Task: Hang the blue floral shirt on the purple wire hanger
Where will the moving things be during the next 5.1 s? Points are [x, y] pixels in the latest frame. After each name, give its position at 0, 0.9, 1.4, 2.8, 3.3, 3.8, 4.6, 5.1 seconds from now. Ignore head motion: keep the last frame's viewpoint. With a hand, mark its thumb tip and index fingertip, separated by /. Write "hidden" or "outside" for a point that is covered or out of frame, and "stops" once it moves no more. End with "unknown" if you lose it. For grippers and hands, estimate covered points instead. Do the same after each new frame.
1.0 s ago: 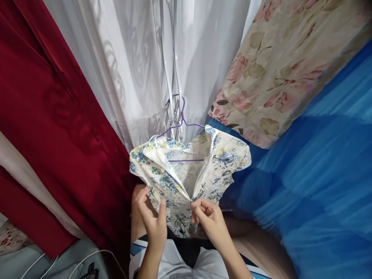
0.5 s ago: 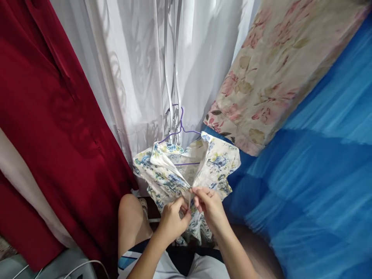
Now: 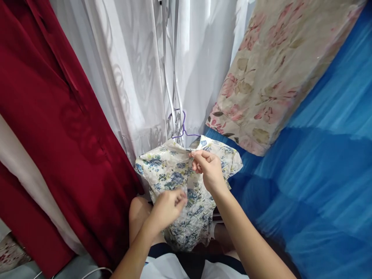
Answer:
blue floral shirt: [187, 186] [192, 181] [202, 191] [218, 221] [178, 193] [173, 190] [194, 190] [190, 190]
left hand: [185, 200]/[189, 201] [132, 160]/[134, 168] [169, 183]/[169, 189] [181, 225]/[175, 223] [141, 167]/[146, 165] [149, 156]/[154, 153] [150, 149]/[149, 147] [139, 151]/[139, 149]
right hand: [192, 152]/[191, 157] [183, 178]/[188, 186] [220, 192]/[219, 200] [250, 219]/[230, 210] [198, 160]/[195, 159] [193, 167]/[196, 174] [225, 156]/[225, 160] unknown

